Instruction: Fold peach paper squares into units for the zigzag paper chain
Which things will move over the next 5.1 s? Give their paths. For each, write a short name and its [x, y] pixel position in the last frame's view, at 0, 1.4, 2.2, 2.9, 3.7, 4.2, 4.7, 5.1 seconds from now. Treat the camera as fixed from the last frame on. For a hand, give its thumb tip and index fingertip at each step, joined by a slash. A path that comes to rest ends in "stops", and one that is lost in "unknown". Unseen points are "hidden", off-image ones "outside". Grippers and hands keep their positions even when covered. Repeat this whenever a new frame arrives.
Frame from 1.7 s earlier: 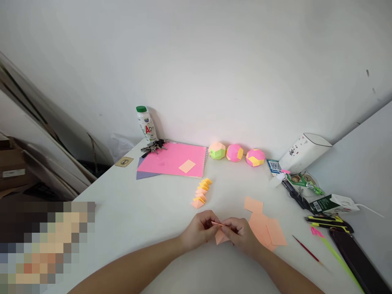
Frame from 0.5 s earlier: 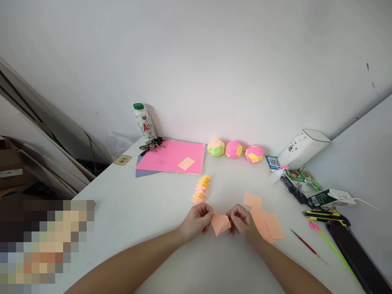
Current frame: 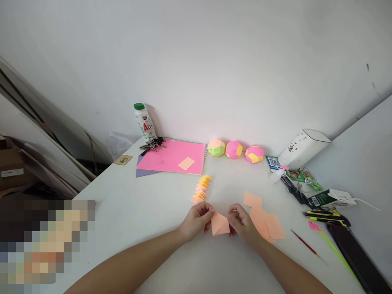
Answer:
left hand: [216, 208]/[212, 213] [219, 220]/[221, 212] [219, 218]/[223, 215] [220, 222]/[223, 215] [222, 223]/[225, 223] [220, 224]/[223, 217] [219, 222]/[221, 215] [220, 220]/[221, 214]
right hand: [227, 215]/[228, 217] [225, 219]/[223, 217] [226, 219]/[225, 218] [226, 220]/[223, 219] [224, 221]/[222, 221] [224, 220]/[221, 220] [225, 221]/[221, 220] [223, 226]/[218, 222]

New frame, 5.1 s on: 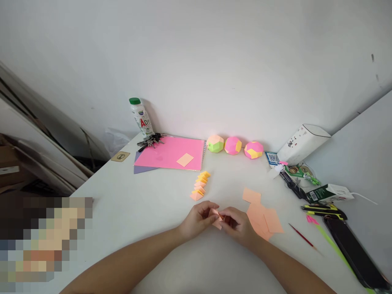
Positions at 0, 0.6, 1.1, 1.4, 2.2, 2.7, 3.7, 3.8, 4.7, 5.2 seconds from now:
left hand: [219, 216]/[220, 209] [219, 217]/[220, 221] [218, 217]/[218, 222] [219, 219]/[215, 223] [220, 216]/[203, 222] [220, 214]/[214, 221] [221, 218]/[218, 210] [221, 219]/[221, 210] [220, 218]/[221, 211] [219, 216]/[219, 215]
right hand: [222, 221]/[217, 217] [223, 216]/[219, 215] [221, 217]/[219, 220] [223, 219]/[222, 226] [222, 217]/[225, 225] [223, 216]/[227, 222] [224, 215]/[221, 208] [224, 215]/[221, 209] [223, 216]/[220, 214] [221, 219]/[218, 216]

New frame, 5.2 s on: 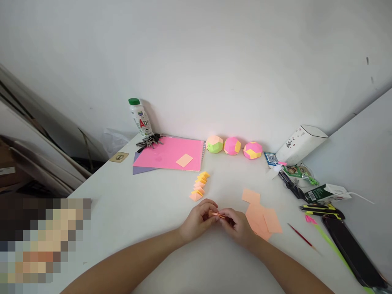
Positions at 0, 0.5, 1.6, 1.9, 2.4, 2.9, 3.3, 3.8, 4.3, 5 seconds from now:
left hand: [218, 217]/[218, 215] [218, 217]/[221, 220] [219, 217]/[216, 220] [218, 217]/[217, 221] [220, 216]/[214, 220] [217, 210]/[218, 221] [214, 205]/[218, 211] [215, 208]/[218, 209] [216, 208]/[218, 210] [218, 211]/[216, 220]
right hand: [221, 219]/[218, 217] [220, 217]/[221, 219] [220, 217]/[221, 221] [220, 218]/[222, 223] [221, 217]/[221, 221] [227, 218]/[223, 220] [221, 222]/[218, 217] [221, 222]/[219, 218] [220, 224]/[217, 216] [224, 224]/[218, 225]

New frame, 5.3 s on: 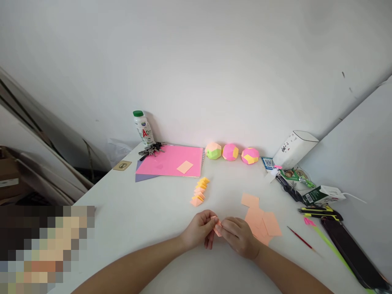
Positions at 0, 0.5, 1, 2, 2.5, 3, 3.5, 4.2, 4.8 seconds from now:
left hand: [220, 215]/[217, 224] [221, 218]/[220, 222] [220, 218]/[223, 220] [223, 222]/[222, 219] [222, 220]/[218, 225] [222, 222]/[219, 227] stops
right hand: [222, 230]/[215, 232] [225, 227]/[216, 228] [223, 223]/[218, 225] [220, 218]/[224, 223] [222, 222]/[226, 226] [224, 226]/[227, 228] [224, 226]/[227, 228] [223, 225]/[229, 229] [224, 230]/[228, 235]

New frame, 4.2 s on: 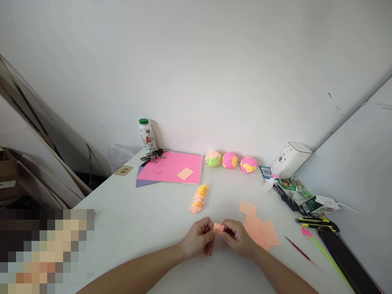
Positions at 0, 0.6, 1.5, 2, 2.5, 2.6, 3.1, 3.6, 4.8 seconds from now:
left hand: [219, 228]/[212, 232] [222, 230]/[216, 237] [223, 234]/[216, 238] [221, 234]/[216, 233] [217, 222]/[215, 228] [217, 222]/[215, 227] [218, 222]/[218, 225] [220, 227]/[220, 233] [220, 228]/[215, 234]
right hand: [221, 233]/[227, 238] [222, 238]/[226, 243] [220, 233]/[224, 243] [220, 230]/[223, 239] [221, 232]/[224, 233] [222, 233]/[224, 234] [222, 231]/[217, 234] [220, 231]/[216, 233] [220, 228]/[220, 234]

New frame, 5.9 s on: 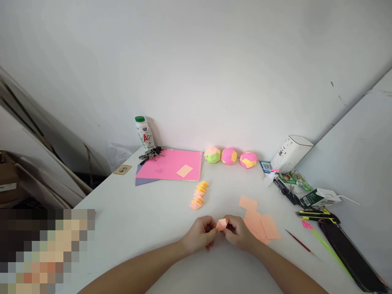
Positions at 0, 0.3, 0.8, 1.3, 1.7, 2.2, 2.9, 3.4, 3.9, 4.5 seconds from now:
left hand: [218, 231]/[215, 232] [218, 231]/[214, 232] [220, 223]/[214, 229] [219, 226]/[214, 225] [219, 219]/[220, 220] [219, 221]/[217, 224] [222, 226]/[221, 228] [220, 222]/[215, 228] [219, 228]/[215, 232] [218, 231]/[215, 234]
right hand: [227, 231]/[226, 233] [226, 231]/[225, 232] [224, 230]/[225, 232] [224, 230]/[218, 229] [224, 225]/[218, 228] [222, 226]/[217, 230] [222, 223]/[220, 228] [221, 223]/[223, 222] [222, 226]/[223, 231] [225, 229]/[223, 232]

